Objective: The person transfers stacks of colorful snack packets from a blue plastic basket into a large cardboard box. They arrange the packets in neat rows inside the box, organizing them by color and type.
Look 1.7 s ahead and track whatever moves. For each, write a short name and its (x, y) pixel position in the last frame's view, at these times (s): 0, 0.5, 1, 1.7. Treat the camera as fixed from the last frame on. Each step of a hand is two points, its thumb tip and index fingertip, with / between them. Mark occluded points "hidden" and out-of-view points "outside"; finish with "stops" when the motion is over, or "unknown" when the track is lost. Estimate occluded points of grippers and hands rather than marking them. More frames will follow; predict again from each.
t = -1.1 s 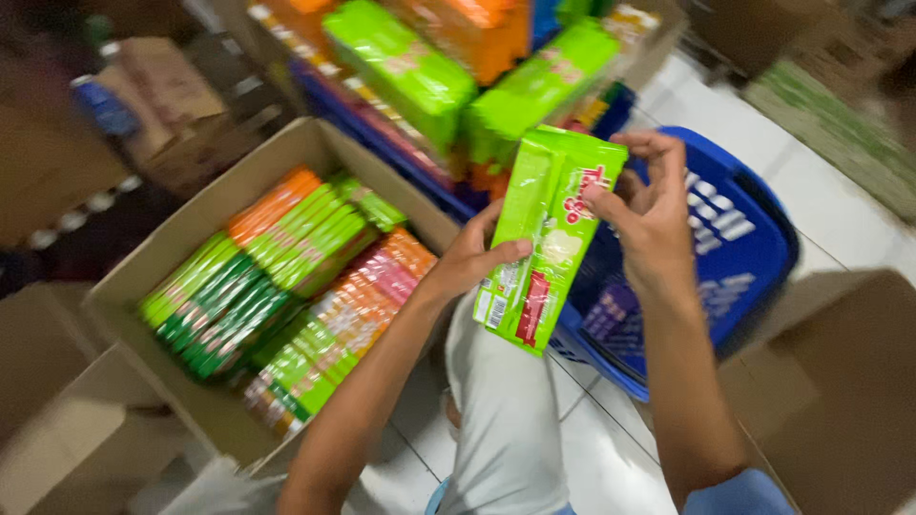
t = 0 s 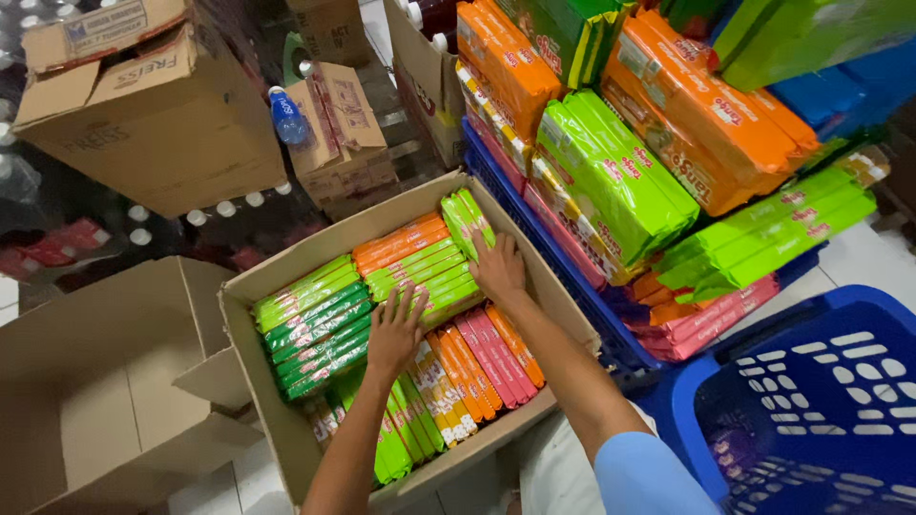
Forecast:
left hand: (421, 322)/(427, 292) (421, 324)/(426, 293) (494, 338)/(502, 324) (725, 469)/(721, 441)
right hand: (473, 262)/(479, 233) (458, 268)/(479, 243) (504, 349)/(524, 352) (701, 456)/(684, 448)

